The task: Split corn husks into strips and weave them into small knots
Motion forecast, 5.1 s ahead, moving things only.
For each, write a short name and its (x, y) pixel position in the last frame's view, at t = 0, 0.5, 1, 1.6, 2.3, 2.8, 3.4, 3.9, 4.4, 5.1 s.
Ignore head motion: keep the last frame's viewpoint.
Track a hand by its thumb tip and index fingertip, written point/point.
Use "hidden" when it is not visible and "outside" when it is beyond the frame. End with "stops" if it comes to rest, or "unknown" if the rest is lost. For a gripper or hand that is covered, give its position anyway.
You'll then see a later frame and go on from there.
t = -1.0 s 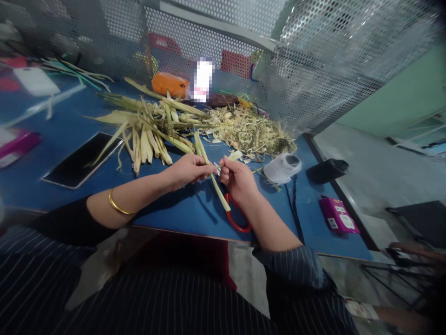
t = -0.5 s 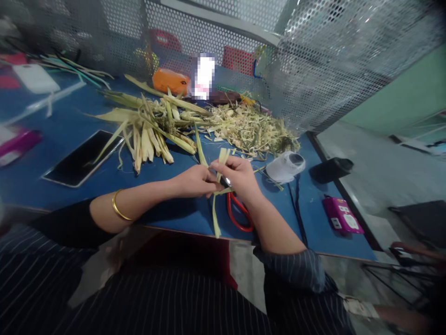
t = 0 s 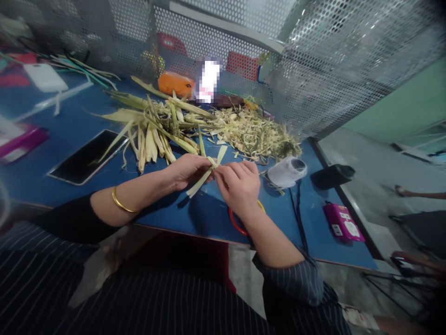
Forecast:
pale woven corn husk strips: (213, 166) (215, 162) (213, 161) (222, 164) (216, 159) (213, 154) (217, 161) (221, 167) (215, 157) (214, 159)
left hand: (215, 167)/(215, 169) (220, 164)/(220, 164) (222, 164)/(219, 160) (226, 171)/(222, 163) (220, 162)/(215, 158) (217, 156)/(212, 155) (221, 169)/(221, 165) (224, 178)/(222, 179) (220, 159)/(215, 159) (223, 162)/(217, 161)
right hand: (218, 173)/(216, 173) (222, 170)/(219, 170) (210, 179)/(204, 179) (223, 161)/(228, 171) (219, 173)/(214, 172) (219, 169)/(217, 161) (222, 170)/(214, 168) (224, 161)/(228, 173) (220, 168)/(221, 161) (214, 169)/(215, 175)

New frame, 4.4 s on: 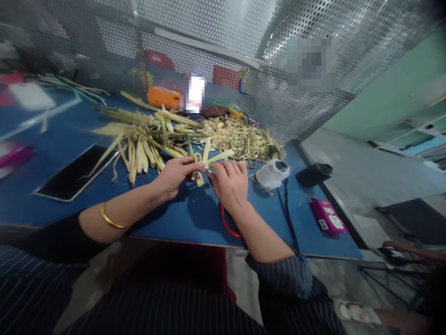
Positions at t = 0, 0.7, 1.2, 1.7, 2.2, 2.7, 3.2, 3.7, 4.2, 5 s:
pale woven corn husk strips: (204, 164) (203, 166) (207, 171) (204, 166) (207, 170) (207, 169) (209, 173) (210, 176) (214, 186) (211, 183)
left hand: (208, 166)/(204, 166) (211, 168)/(206, 168) (212, 173)/(211, 174) (208, 170)/(204, 170) (211, 175)/(210, 171) (208, 173)/(205, 170) (206, 175)/(207, 174) (205, 179)/(208, 179) (210, 194)/(215, 195) (214, 187)/(203, 194)
right hand: (209, 174)/(210, 167) (204, 176)/(205, 181) (216, 168)/(218, 173) (212, 170)/(217, 164) (216, 166)/(214, 166) (212, 173)/(215, 175) (208, 173)/(216, 175) (209, 172)/(213, 171) (218, 167)/(218, 172) (217, 164)/(215, 172)

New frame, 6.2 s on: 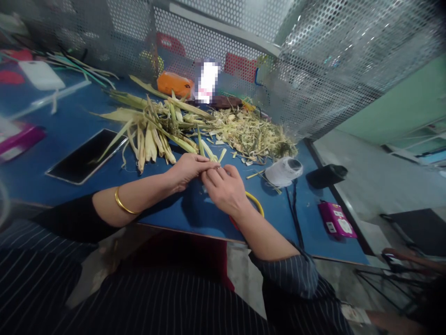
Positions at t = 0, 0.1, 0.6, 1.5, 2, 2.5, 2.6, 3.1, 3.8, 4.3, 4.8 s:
pale woven corn husk strips: (215, 162) (217, 160) (216, 164) (215, 159) (216, 170) (218, 177) (218, 177) (216, 176) (222, 187) (221, 173) (218, 166)
left hand: (222, 167)/(217, 169) (222, 166)/(216, 169) (221, 162)/(216, 162) (223, 162)/(214, 163) (225, 162)/(216, 173) (224, 179)/(215, 182) (225, 179)/(215, 183) (225, 170)/(211, 181) (224, 185)/(214, 193) (227, 174)/(214, 181) (224, 163)/(219, 170)
right hand: (206, 179)/(204, 176) (209, 177)/(206, 174) (201, 189)/(200, 187) (216, 170)/(219, 180) (227, 158)/(225, 162) (229, 158)/(227, 165) (231, 157)/(229, 164) (232, 157)/(229, 158) (223, 162)/(226, 171) (226, 158)/(221, 166) (241, 155)/(238, 156)

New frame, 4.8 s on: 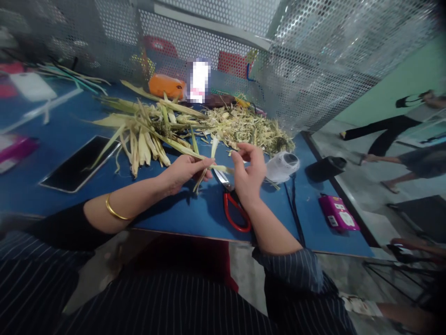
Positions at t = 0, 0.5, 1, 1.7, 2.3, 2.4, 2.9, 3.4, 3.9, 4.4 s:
pale woven corn husk strips: (211, 166) (207, 154) (205, 158) (206, 161) (204, 159) (204, 160) (209, 176) (210, 186) (214, 184) (212, 172)
left hand: (216, 162)/(213, 170) (214, 158)/(210, 155) (210, 159)/(209, 153) (214, 165)/(207, 167) (210, 151)/(202, 166) (209, 148)/(203, 167) (216, 178)/(214, 183) (218, 184)/(215, 190) (220, 185)/(216, 194) (217, 169)/(216, 178)
right hand: (233, 154)/(231, 155) (207, 167)/(207, 181) (204, 175)/(206, 189) (209, 170)/(210, 178) (213, 165)/(212, 180) (218, 159)/(213, 171) (220, 158)/(218, 166) (211, 167)/(214, 173) (218, 162)/(220, 169) (221, 158)/(223, 169)

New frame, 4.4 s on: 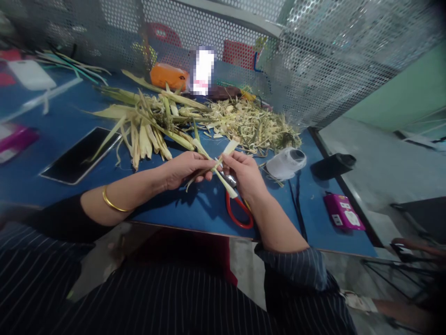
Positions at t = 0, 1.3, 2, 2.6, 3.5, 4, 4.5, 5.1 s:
pale woven corn husk strips: (215, 167) (208, 152) (211, 147) (207, 150) (212, 162) (210, 161) (224, 154) (214, 161)
left hand: (221, 163)/(218, 173) (210, 144)/(215, 153) (213, 149)/(211, 148) (214, 153)/(208, 149) (222, 163)/(213, 166) (219, 163)/(211, 166) (198, 152)/(209, 147) (216, 159)/(215, 166)
right hand: (225, 152)/(227, 164) (220, 157)/(219, 148) (232, 146)/(226, 152) (207, 163)/(208, 179) (223, 153)/(221, 157) (219, 155)/(217, 158) (240, 144)/(235, 151) (231, 148)/(229, 153)

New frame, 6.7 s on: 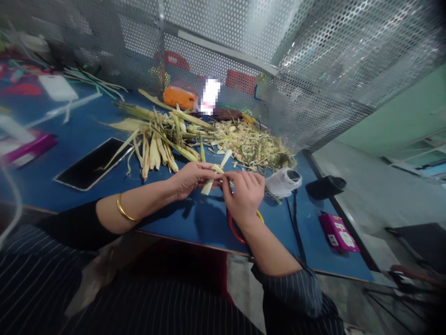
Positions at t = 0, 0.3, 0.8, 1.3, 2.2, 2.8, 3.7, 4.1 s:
pale woven corn husk strips: (218, 170) (215, 168) (221, 172) (220, 175) (220, 176) (217, 184) (213, 173) (214, 172)
left hand: (223, 176)/(223, 174) (222, 169)/(221, 168) (224, 172)/(224, 171) (224, 178)/(223, 173) (223, 176)/(223, 174) (221, 185)/(222, 189) (221, 171)/(214, 177) (220, 173)/(215, 174)
right hand: (225, 178)/(224, 178) (220, 180)/(218, 176) (224, 175)/(224, 179) (223, 173)/(225, 178) (231, 172)/(236, 161) (223, 179)/(219, 181) (221, 178)/(218, 176) (215, 184)/(209, 184)

